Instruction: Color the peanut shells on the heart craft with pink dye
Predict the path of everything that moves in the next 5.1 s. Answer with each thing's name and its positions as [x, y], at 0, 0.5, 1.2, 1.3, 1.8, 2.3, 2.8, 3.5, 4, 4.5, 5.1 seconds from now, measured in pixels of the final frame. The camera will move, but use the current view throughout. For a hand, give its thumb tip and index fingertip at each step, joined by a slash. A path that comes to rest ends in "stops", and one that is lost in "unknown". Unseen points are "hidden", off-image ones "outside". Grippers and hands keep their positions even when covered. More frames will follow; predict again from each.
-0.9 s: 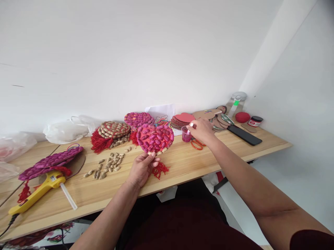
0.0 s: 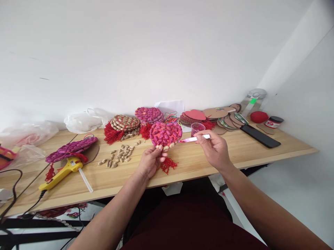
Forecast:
white brush pen with pink tip: [195, 138] [196, 137] [192, 139] [195, 138] [190, 142] [187, 143] [185, 145] [185, 145] [185, 144] [188, 142] [189, 141]
left hand: [164, 145]/[163, 147] [163, 145]/[161, 147] [160, 145]/[161, 147] [160, 145]/[160, 147] [159, 145]/[160, 147] [160, 146]/[161, 147] [161, 146]/[162, 146] [162, 145]/[161, 146] [159, 145]/[161, 146] stops
right hand: [198, 136]/[195, 136] [197, 137]/[195, 136] [195, 139]/[193, 137] [196, 139]/[193, 137] [194, 141]/[192, 139] [188, 144]/[186, 143] [186, 145]/[184, 143] [186, 144]/[184, 143] [186, 144]/[184, 142] [188, 144]/[186, 141] [191, 141]/[189, 139]

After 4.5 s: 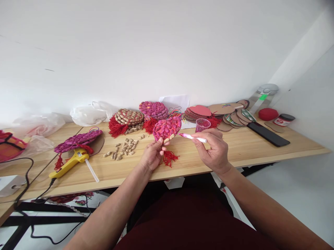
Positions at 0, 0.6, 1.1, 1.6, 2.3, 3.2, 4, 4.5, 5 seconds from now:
white brush pen with pink tip: [193, 138] [195, 136] [194, 135] [196, 134] [196, 134] [198, 133] [195, 135] [199, 131] [200, 131]
right hand: [194, 139]/[191, 136] [197, 136]/[195, 134] [197, 136]/[195, 134] [198, 135]/[196, 133] [198, 136]/[196, 133] [199, 134]/[197, 132] [199, 135]/[196, 133] [202, 132]/[199, 130] [203, 132]/[200, 129]

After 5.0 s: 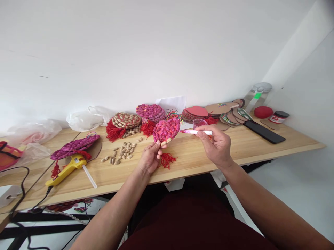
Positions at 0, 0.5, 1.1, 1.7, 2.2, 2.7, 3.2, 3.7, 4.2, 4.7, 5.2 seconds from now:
pink peanut-shell heart craft with red tassel: [166, 131] [167, 131] [166, 130] [164, 129] [163, 128] [169, 119] [173, 113] [170, 116] [168, 115] stops
white brush pen with pink tip: [197, 132] [197, 133] [195, 132] [192, 132] [202, 121] [206, 120] [206, 118] [204, 108] [192, 115] [189, 117] [189, 117]
left hand: [159, 141]/[160, 143] [160, 141]/[161, 143] [162, 140]/[160, 143] [160, 140]/[159, 143] [163, 139]/[161, 142] [172, 129]/[167, 130] [175, 123]/[171, 123] [172, 123]/[167, 126] [168, 121]/[165, 126] stops
right hand: [199, 133]/[197, 130] [198, 133]/[196, 131] [198, 132]/[195, 131] [195, 133]/[192, 130] [206, 121]/[203, 120] [204, 117]/[205, 119] [205, 115]/[206, 118] [205, 107]/[203, 107] [193, 116]/[191, 113] [189, 117]/[188, 116] [190, 117]/[189, 115]

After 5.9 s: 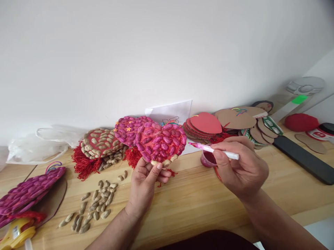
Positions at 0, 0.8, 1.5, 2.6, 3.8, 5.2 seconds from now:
white brush pen with pink tip: [213, 150] [211, 151] [196, 161] [195, 166] [190, 170] [206, 157]
left hand: [163, 162]/[158, 159] [164, 162]/[159, 160] [166, 164]/[159, 159] [168, 165]/[160, 159] [169, 167]/[160, 160] [167, 164]/[159, 158]
right hand: [214, 152]/[212, 149] [212, 152]/[210, 149] [197, 162]/[193, 160] [193, 166]/[191, 165] [191, 171]/[187, 172] [209, 158]/[206, 158]

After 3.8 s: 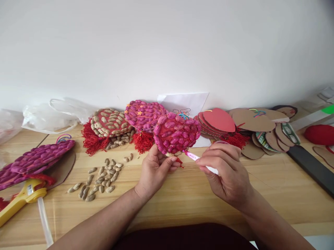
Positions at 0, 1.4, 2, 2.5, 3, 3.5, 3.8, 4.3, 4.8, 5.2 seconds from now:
white brush pen with pink tip: [202, 162] [222, 153] [230, 149] [238, 147] [216, 159] [214, 157] [214, 157] [213, 158] [208, 160] [210, 159]
right hand: [202, 164]/[198, 164] [225, 154]/[223, 154] [227, 145]/[227, 148] [239, 141]/[239, 145] [217, 161]/[213, 160] [214, 159]/[211, 159] [216, 159]/[213, 159] [214, 160]/[211, 160] [211, 161]/[207, 160] [213, 159]/[209, 158]

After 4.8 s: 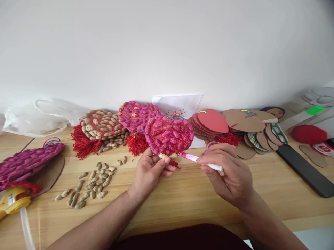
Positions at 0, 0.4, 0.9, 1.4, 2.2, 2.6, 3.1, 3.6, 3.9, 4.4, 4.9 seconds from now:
white brush pen with pink tip: [201, 161] [204, 160] [206, 154] [206, 155] [196, 165] [198, 165] [196, 164] [203, 162] [201, 161] [202, 162] [201, 164]
right hand: [204, 163]/[201, 161] [206, 161]/[202, 159] [208, 157]/[204, 156] [205, 161]/[203, 155] [196, 168]/[193, 167] [200, 167]/[196, 166] [199, 167]/[196, 166] [204, 164]/[201, 163] [203, 162]/[200, 161] [203, 163]/[200, 161] [203, 165]/[201, 164]

